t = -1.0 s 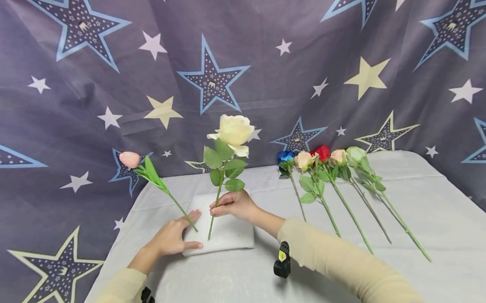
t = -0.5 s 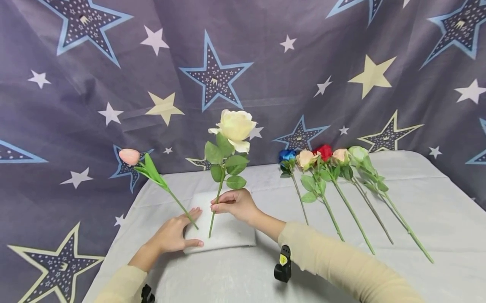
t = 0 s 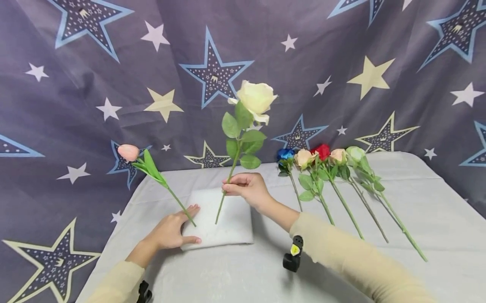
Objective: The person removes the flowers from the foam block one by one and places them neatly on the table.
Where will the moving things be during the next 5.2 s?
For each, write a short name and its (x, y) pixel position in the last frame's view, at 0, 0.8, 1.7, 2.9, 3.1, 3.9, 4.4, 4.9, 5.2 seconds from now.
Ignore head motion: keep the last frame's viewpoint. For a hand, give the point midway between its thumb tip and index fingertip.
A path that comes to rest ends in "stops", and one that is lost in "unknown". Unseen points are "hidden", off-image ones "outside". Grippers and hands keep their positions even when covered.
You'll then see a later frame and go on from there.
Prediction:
cream-white rose: (241, 141) (268, 171) (279, 183) stops
pink tulip: (156, 175) (156, 175) (156, 175) (156, 175) (156, 175) (156, 175) (154, 175) (181, 170) (186, 175)
right hand: (221, 186) (265, 204) (276, 212) (258, 198) (242, 194) (180, 197) (172, 201) (184, 200) (187, 202)

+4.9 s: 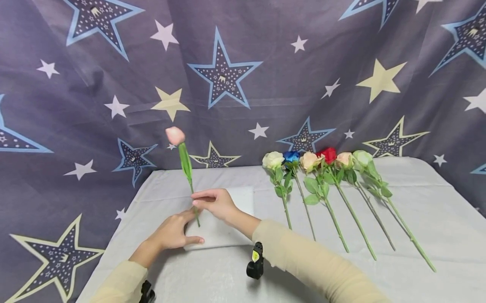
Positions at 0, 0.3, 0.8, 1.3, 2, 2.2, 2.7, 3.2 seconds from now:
pink tulip: (187, 169) (191, 175) (189, 178) (195, 176) (199, 181) (205, 181) (223, 164) (253, 168)
right hand: (188, 199) (192, 201) (191, 201) (194, 200) (197, 199) (199, 198) (211, 184) (246, 190)

